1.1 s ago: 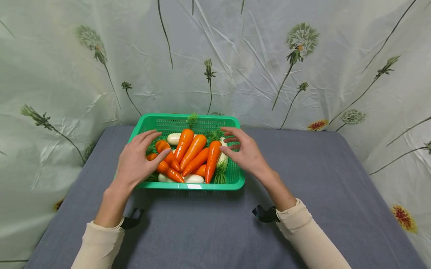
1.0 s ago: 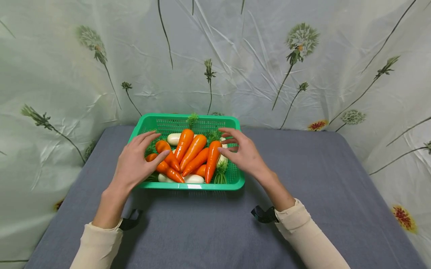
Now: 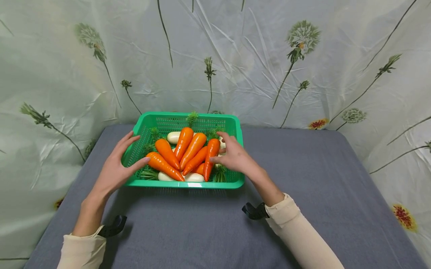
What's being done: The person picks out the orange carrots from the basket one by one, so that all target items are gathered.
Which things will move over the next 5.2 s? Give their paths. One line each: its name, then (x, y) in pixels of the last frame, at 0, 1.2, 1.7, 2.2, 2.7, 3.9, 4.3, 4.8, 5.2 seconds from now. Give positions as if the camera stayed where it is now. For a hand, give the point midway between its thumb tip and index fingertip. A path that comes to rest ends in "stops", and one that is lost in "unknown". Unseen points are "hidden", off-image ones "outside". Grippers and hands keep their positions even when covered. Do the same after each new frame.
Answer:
orange carrot: (211, 158) (208, 156) (211, 148) (223, 141) (234, 134) (252, 134) (254, 136) (254, 142) (252, 147)
left hand: (140, 148) (133, 160) stops
right hand: (210, 146) (201, 147) (206, 138) (218, 131) (229, 124) (251, 124) (253, 127) (253, 133) (251, 138)

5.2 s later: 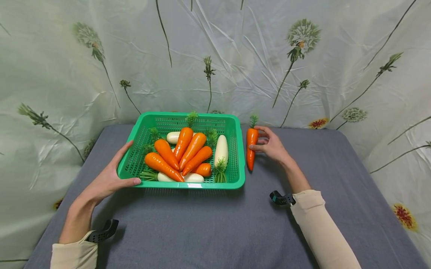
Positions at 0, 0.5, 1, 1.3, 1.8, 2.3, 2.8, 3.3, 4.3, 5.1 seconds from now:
right hand: (251, 138) (250, 141) (250, 140) (250, 140) (255, 135) (245, 129) (227, 130) (210, 137) (201, 148) (195, 146)

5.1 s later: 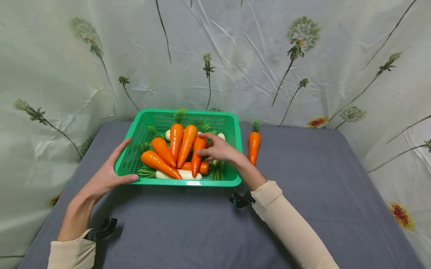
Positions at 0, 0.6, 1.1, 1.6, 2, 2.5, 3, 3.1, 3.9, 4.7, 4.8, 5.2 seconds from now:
orange carrot: (198, 154) (196, 152) (194, 153) (198, 149) (204, 143) (212, 139) (218, 135) (222, 132) (250, 130) (269, 142) (271, 143) (271, 147)
right hand: (194, 144) (194, 144) (191, 142) (193, 138) (198, 133) (207, 128) (214, 123) (218, 121) (248, 119) (269, 132) (271, 133) (271, 138)

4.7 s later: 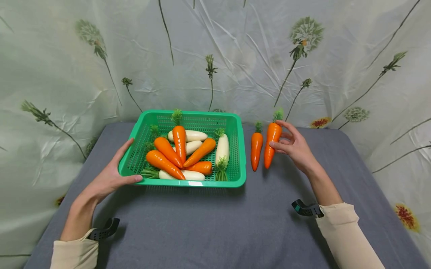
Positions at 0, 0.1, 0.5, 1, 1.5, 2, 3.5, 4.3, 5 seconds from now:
orange carrot: (272, 142) (274, 144) (274, 148) (271, 152) stops
right hand: (272, 132) (274, 133) (273, 138) (272, 143) (269, 143) (266, 142) (271, 137) (251, 124) (230, 128)

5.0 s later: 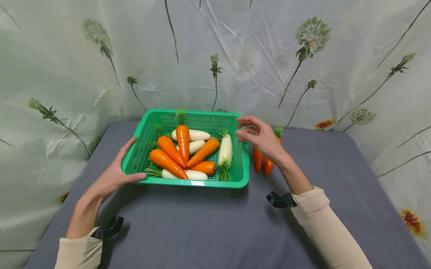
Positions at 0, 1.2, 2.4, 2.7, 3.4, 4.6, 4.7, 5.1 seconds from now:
orange carrot: (205, 151) (205, 151) (204, 149) (202, 150) (202, 148) (209, 144) (210, 143) (215, 138)
right hand: (234, 128) (212, 137) (204, 140) (202, 141) (203, 140) (201, 133) (202, 131) (209, 125)

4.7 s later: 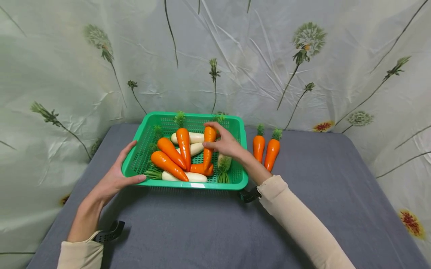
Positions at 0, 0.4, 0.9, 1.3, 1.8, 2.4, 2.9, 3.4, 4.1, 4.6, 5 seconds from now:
orange carrot: (209, 145) (214, 140) (223, 135) (229, 133) (240, 134) (250, 132) (257, 135) (266, 136) (281, 144) (282, 152) (282, 159)
right hand: (201, 133) (208, 127) (219, 122) (226, 120) (236, 122) (247, 119) (254, 121) (266, 123) (280, 132) (285, 140) (285, 146)

